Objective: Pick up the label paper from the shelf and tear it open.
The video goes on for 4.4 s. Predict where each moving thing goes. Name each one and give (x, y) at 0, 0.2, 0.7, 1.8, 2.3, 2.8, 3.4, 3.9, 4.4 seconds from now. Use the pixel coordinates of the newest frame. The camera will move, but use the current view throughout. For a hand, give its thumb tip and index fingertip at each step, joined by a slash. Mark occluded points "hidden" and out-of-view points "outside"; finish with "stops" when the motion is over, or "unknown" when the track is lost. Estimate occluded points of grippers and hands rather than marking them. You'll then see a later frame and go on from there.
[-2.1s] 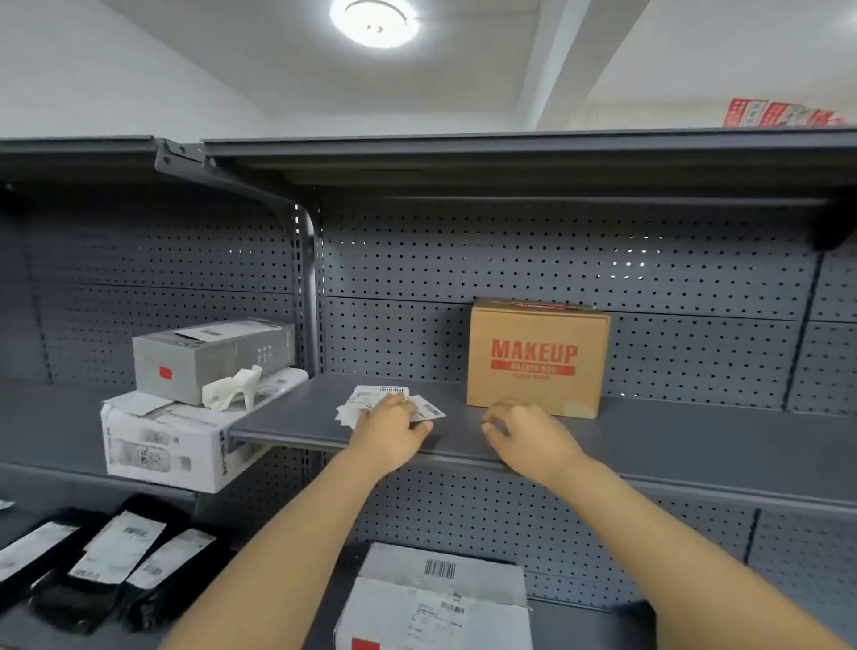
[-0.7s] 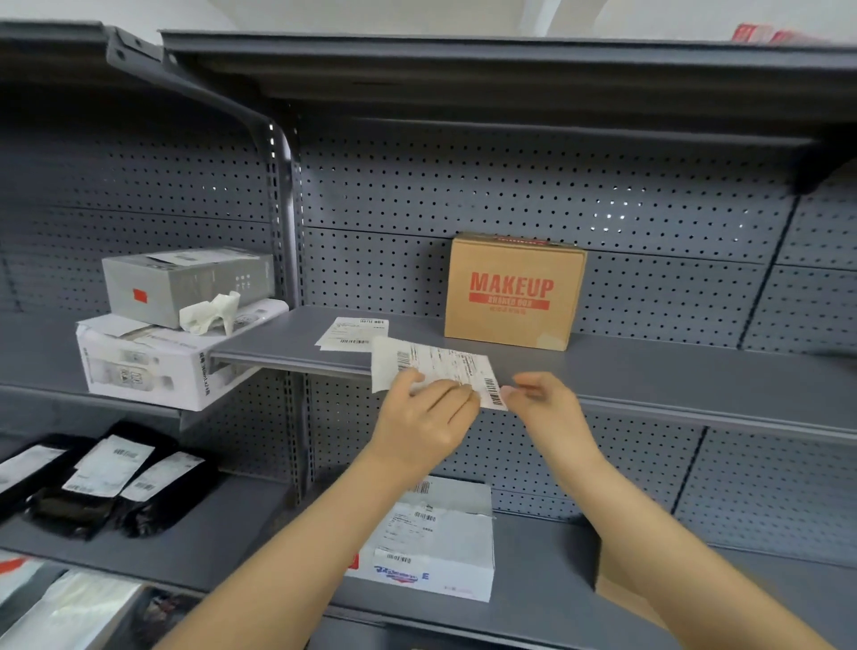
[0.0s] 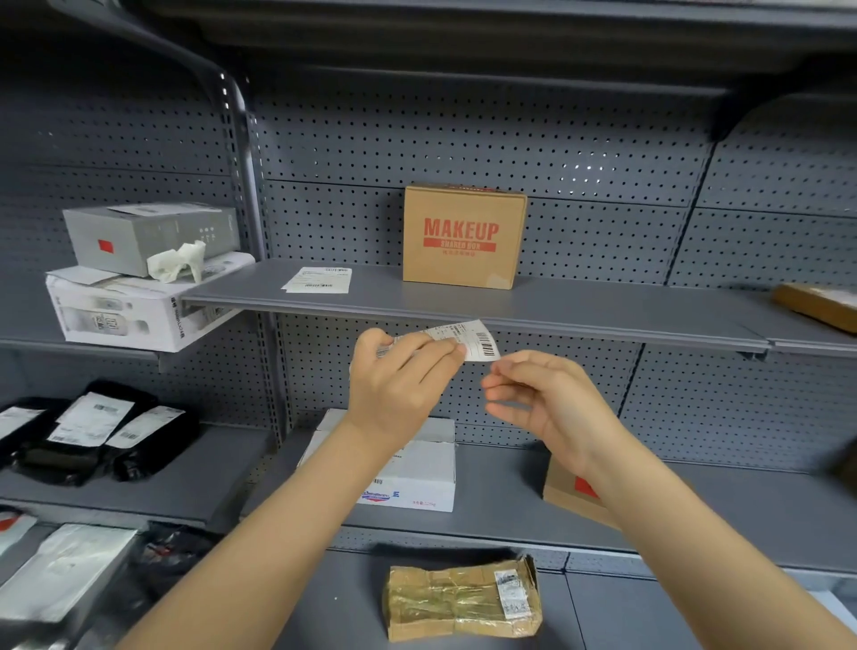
white printed shipping label: (458, 342) (468, 350) (494, 406) (516, 514) (505, 530) (499, 559) (501, 565) (490, 509) (461, 478)
translucent backing paper: hidden hidden hidden hidden hidden hidden hidden (511, 520) (509, 493)
left hand: (441, 336)/(453, 346) (447, 343)/(459, 353) (484, 415)/(490, 404) (504, 472)/(510, 475) (486, 476)/(494, 486) (502, 504)/(504, 507) (494, 503)/(498, 511) (454, 463)/(464, 484) (413, 460)/(431, 464)
right hand: (497, 369)/(490, 369) (508, 372)/(498, 376) (516, 392)/(512, 397) (516, 471)/(511, 489) (503, 485)/(497, 499) (514, 500)/(506, 517) (510, 508)/(504, 524) (531, 498)/(524, 514) (549, 496)/(545, 509)

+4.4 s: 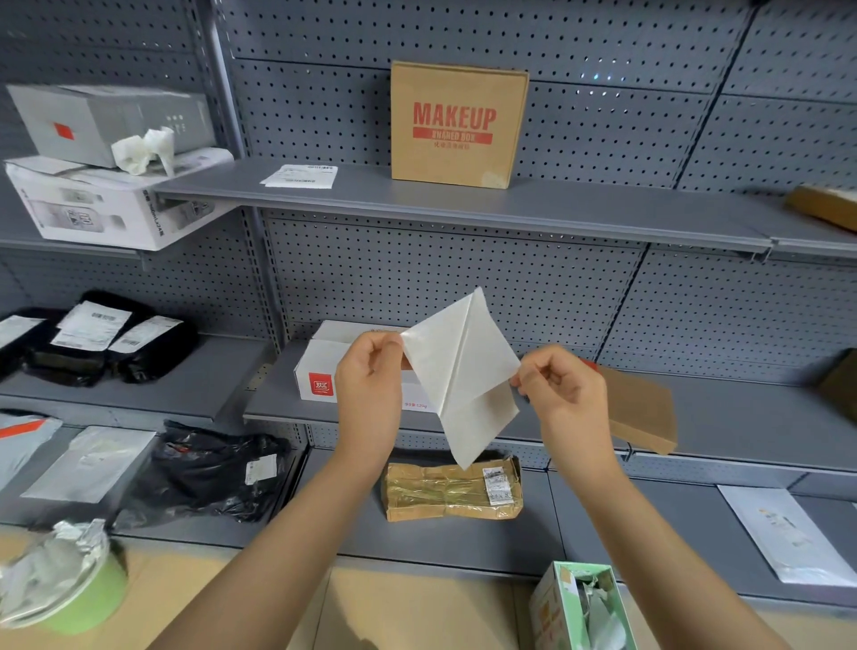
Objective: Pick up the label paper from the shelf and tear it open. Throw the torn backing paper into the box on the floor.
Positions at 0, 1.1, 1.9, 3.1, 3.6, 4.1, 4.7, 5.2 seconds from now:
white printed shipping label: (439, 359) (402, 339) (391, 344) (462, 399) (540, 427) (562, 468) (552, 514) (536, 530)
translucent backing paper: (485, 373) (497, 347) (520, 363) (636, 449) (702, 532) (672, 561) (617, 596) (589, 611)
left hand: (393, 344)/(410, 347) (339, 340)/(355, 341) (310, 338)/(327, 336) (442, 380)/(453, 384) (525, 415)/(534, 416) (551, 445)/(558, 451) (545, 497)/(551, 501) (530, 512)/(536, 517)
right hand: (524, 375)/(518, 387) (561, 365)/(555, 377) (612, 370)/(603, 375) (707, 484)/(695, 481) (765, 591)/(752, 583) (714, 620)/(705, 612) (643, 619)/(644, 621) (614, 624)/(610, 625)

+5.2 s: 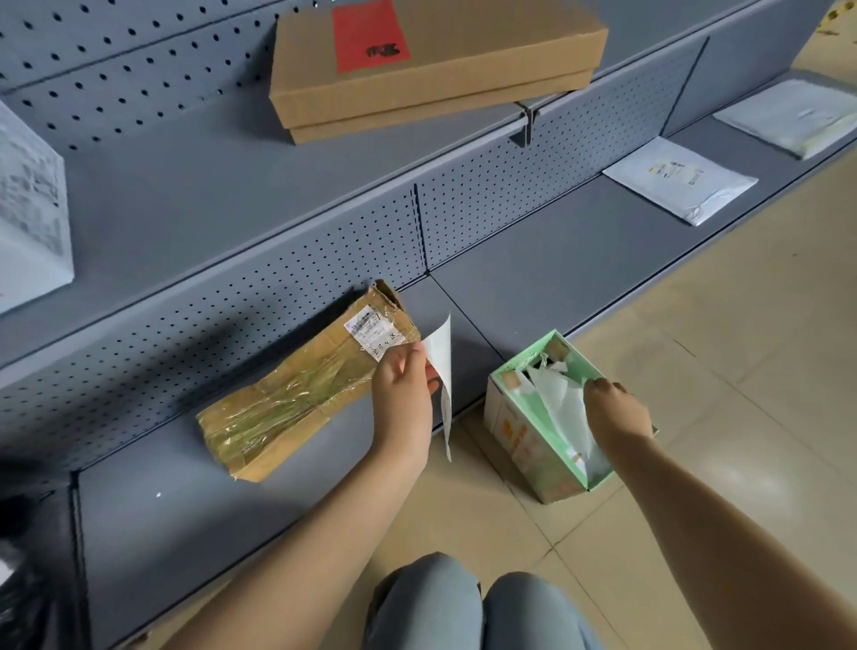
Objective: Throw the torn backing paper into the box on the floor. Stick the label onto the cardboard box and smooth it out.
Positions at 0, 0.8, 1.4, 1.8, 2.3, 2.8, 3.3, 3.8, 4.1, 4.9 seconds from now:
white printed shipping label: (441, 369) (424, 271) hidden hidden hidden hidden hidden hidden hidden hidden
translucent backing paper: (566, 409) (586, 412) (629, 420) (629, 420) (629, 420) (629, 420) hidden hidden hidden hidden
left hand: (416, 345)/(430, 346) (382, 289)/(407, 288) outside unknown
right hand: (604, 400)/(597, 403) (487, 360)/(534, 329) outside unknown

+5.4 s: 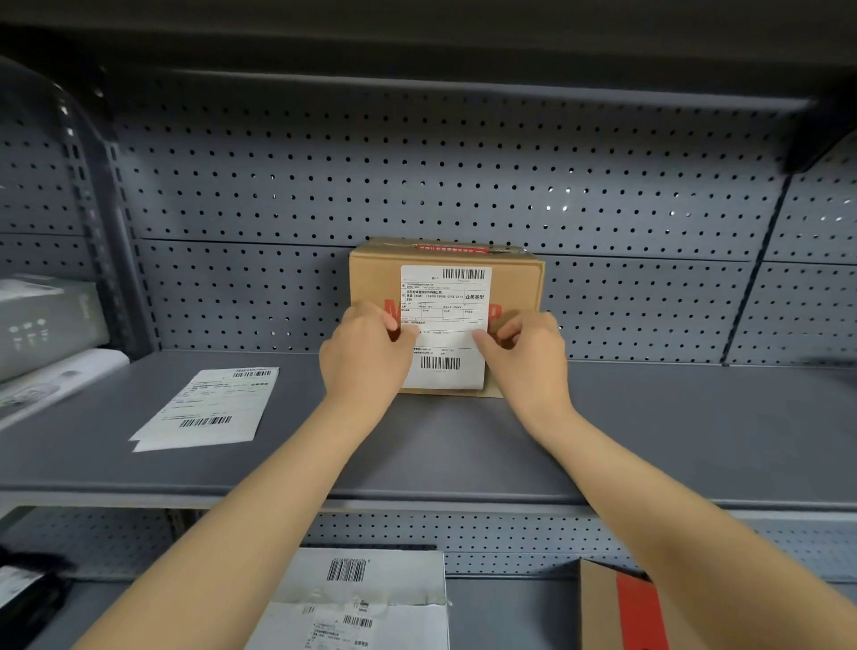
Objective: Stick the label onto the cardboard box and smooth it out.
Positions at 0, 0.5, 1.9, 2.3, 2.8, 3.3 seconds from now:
left hand: (408, 320)/(391, 326) (370, 363)/(413, 314) (403, 380)/(443, 333) (377, 387)/(420, 348) (376, 402)/(408, 368) (412, 417)/(404, 384)
right hand: (482, 330)/(499, 339) (512, 374)/(474, 339) (505, 388)/(466, 355) (525, 402)/(481, 373) (514, 404)/(473, 386) (476, 418)/(487, 399)

